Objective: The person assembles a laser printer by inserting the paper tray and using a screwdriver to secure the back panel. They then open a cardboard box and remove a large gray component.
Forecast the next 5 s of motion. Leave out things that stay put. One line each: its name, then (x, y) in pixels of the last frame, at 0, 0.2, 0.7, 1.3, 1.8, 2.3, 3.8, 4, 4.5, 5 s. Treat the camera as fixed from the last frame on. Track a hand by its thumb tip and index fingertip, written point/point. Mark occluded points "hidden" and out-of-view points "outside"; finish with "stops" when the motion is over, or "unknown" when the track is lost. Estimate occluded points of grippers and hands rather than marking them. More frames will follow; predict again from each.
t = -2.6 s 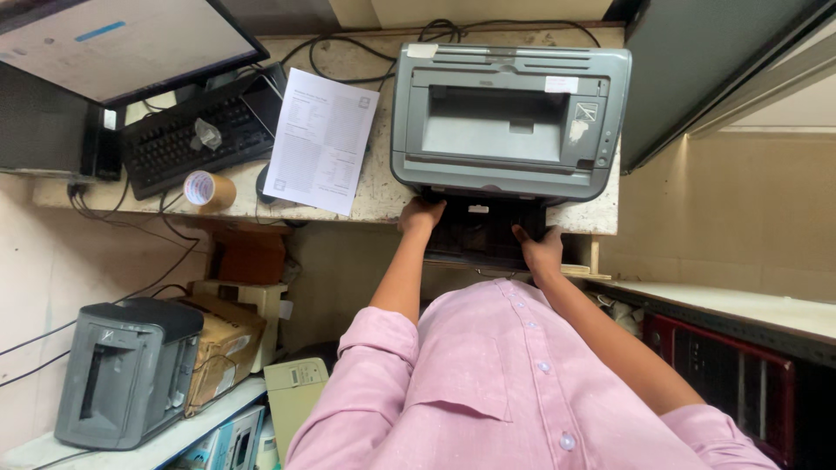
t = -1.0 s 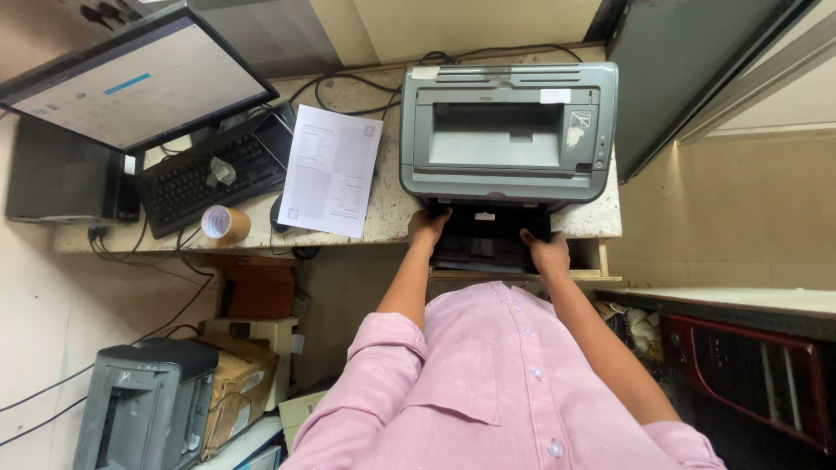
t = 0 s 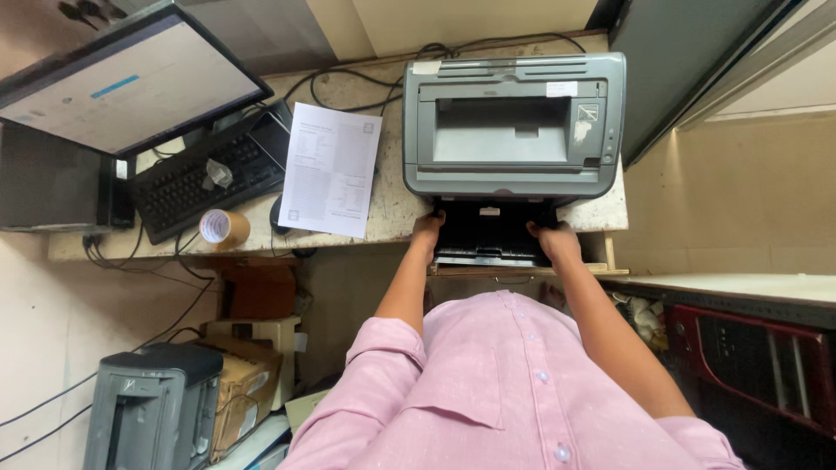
black printer paper tray: (491, 235) (493, 233) (495, 218) (501, 188) (502, 192) (498, 197) (498, 218) (497, 222) (499, 194) (499, 194)
left hand: (444, 208)/(442, 209) (444, 210)/(444, 214) (427, 202)/(440, 216) (428, 224)/(447, 243) (453, 237)/(461, 247) (464, 236)/(469, 247) (469, 250)/(467, 253) (462, 261)/(462, 265) (456, 267)/(459, 268) (451, 276)/(454, 275)
right hand: (529, 220)/(548, 222) (532, 219)/(546, 217) (567, 208)/(552, 217) (545, 228)/(543, 266) (512, 194)/(507, 237) (504, 203)/(493, 227) (496, 231)/(486, 243) (499, 243)/(491, 251) (402, 356)/(375, 318) (393, 320)/(388, 303)

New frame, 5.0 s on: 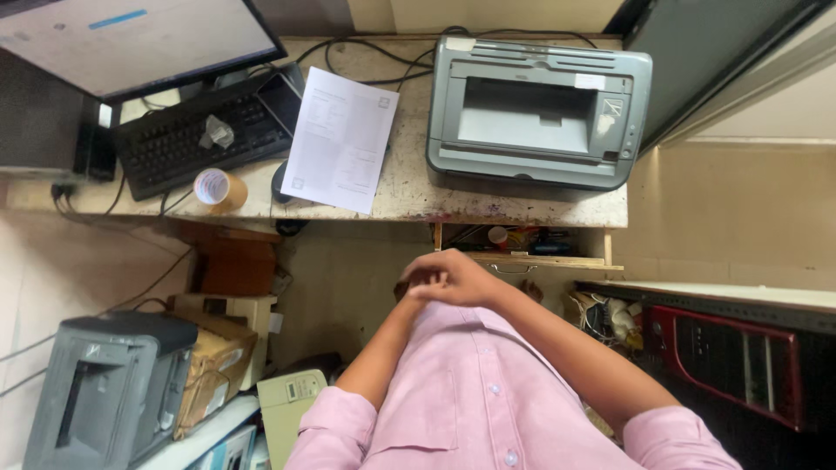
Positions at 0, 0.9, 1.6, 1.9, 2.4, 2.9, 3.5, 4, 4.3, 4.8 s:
brown printed cardboard box: hidden hidden hidden hidden (142, 272) (209, 286) (150, 294) (87, 279) (89, 294) (99, 297)
left hand: (455, 264)/(457, 264) (456, 461)/outside (213, 454)/(210, 455) outside outside outside outside outside outside (166, 436)/(167, 434)
right hand: (414, 296)/(407, 279) (462, 300)/(466, 297) (292, 324)/(295, 317) (150, 323)/(154, 316) (135, 280)/(141, 282) (203, 297)/(208, 301) (154, 297)/(150, 300) (113, 299)/(94, 302) (95, 300)/(91, 306) (161, 301)/(168, 309)

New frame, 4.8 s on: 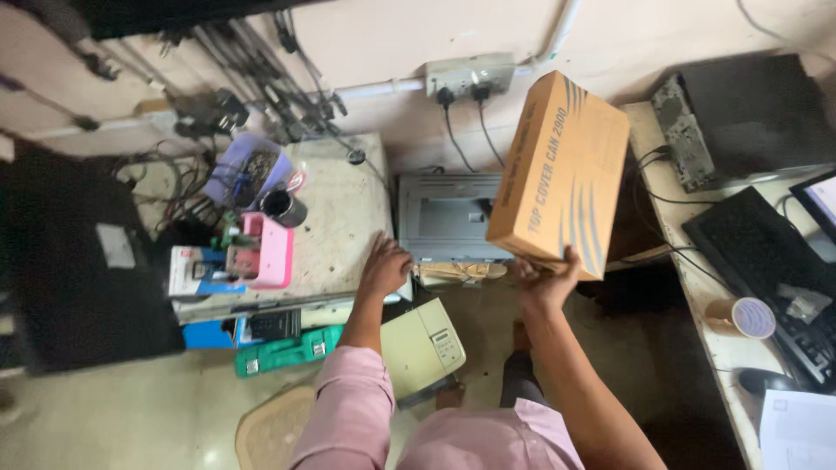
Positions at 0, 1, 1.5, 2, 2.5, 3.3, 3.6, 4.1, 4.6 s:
brown printed cardboard box: (562, 176) (381, 231) (392, 233) (362, 229) (366, 212) (352, 224) (354, 242) (353, 248) (348, 233)
translucent gray plastic printer cover: hidden hidden hidden hidden hidden hidden hidden (367, 245) (419, 267)
left hand: (411, 262)/(411, 260) (374, 288)/(347, 272) (402, 302)/(366, 277) (407, 293)/(399, 273) (397, 256)/(393, 253) (382, 240)/(380, 239) (360, 214)/(353, 218) (352, 215)/(345, 220) (363, 216)/(358, 219)
right hand: (574, 250)/(551, 242) (419, 305)/(433, 271) (439, 281)/(446, 269) (426, 271)/(411, 270) (426, 256)/(415, 256) (432, 265)/(421, 259) (432, 272)/(452, 242) (367, 268)/(361, 241) (454, 272)/(468, 268)

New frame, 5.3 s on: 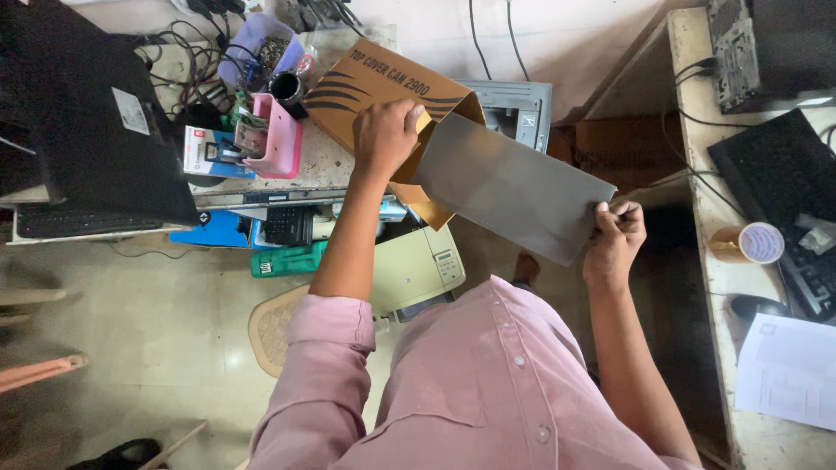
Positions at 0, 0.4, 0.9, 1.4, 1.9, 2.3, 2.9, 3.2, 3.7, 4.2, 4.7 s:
brown printed cardboard box: (389, 111) (409, 129) (413, 136) (427, 150) (400, 129) (403, 126) (392, 124) (394, 108) (434, 87) (438, 102) (426, 113)
translucent gray plastic printer cover: (513, 188) (573, 179) (583, 193) (628, 133) (645, 200) (645, 225) (656, 223) (664, 194) (660, 183) (635, 191) (614, 201)
left hand: (421, 104)/(413, 116) (404, 90)/(397, 100) (384, 78)/(374, 91) (409, 100)/(401, 108) (408, 113)/(407, 106) (388, 113)/(381, 120) (373, 106)/(366, 111) (390, 124)/(390, 119) (442, 98)/(443, 95) (430, 95)/(434, 94) (412, 102)/(414, 104)
right hand: (600, 206)/(616, 216) (657, 222)/(671, 225) (651, 211)/(624, 197) (544, 161)/(526, 163) (534, 153)/(517, 165) (520, 165)/(503, 175) (534, 163)/(519, 174) (521, 128)/(499, 133) (516, 139)/(502, 143) (505, 133)/(489, 136) (481, 160)/(476, 162)

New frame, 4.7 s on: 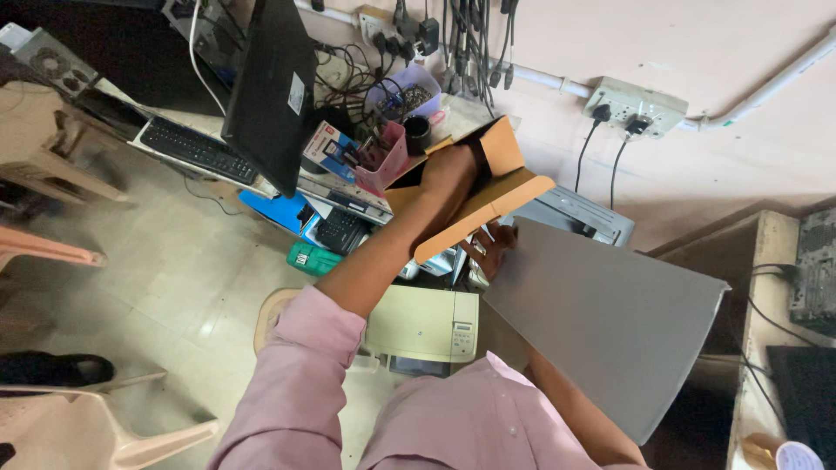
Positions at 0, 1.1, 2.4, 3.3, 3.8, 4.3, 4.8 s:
brown printed cardboard box: (468, 183) (464, 200) (463, 216) (578, 314) (649, 241) (632, 245) hidden
translucent gray plastic printer cover: (607, 316) (616, 331) (583, 363) outside outside outside outside
left hand: (461, 169)/(460, 171) (460, 298)/(436, 259) (455, 272)/(454, 230) (536, 327)/(501, 296) (636, 270)/(591, 245) (624, 243)/(589, 242) (637, 254)/(608, 255)
right hand: (511, 239)/(505, 239) (524, 263)/(519, 257) (519, 274)/(512, 285) (673, 450)/(666, 458) outside outside outside

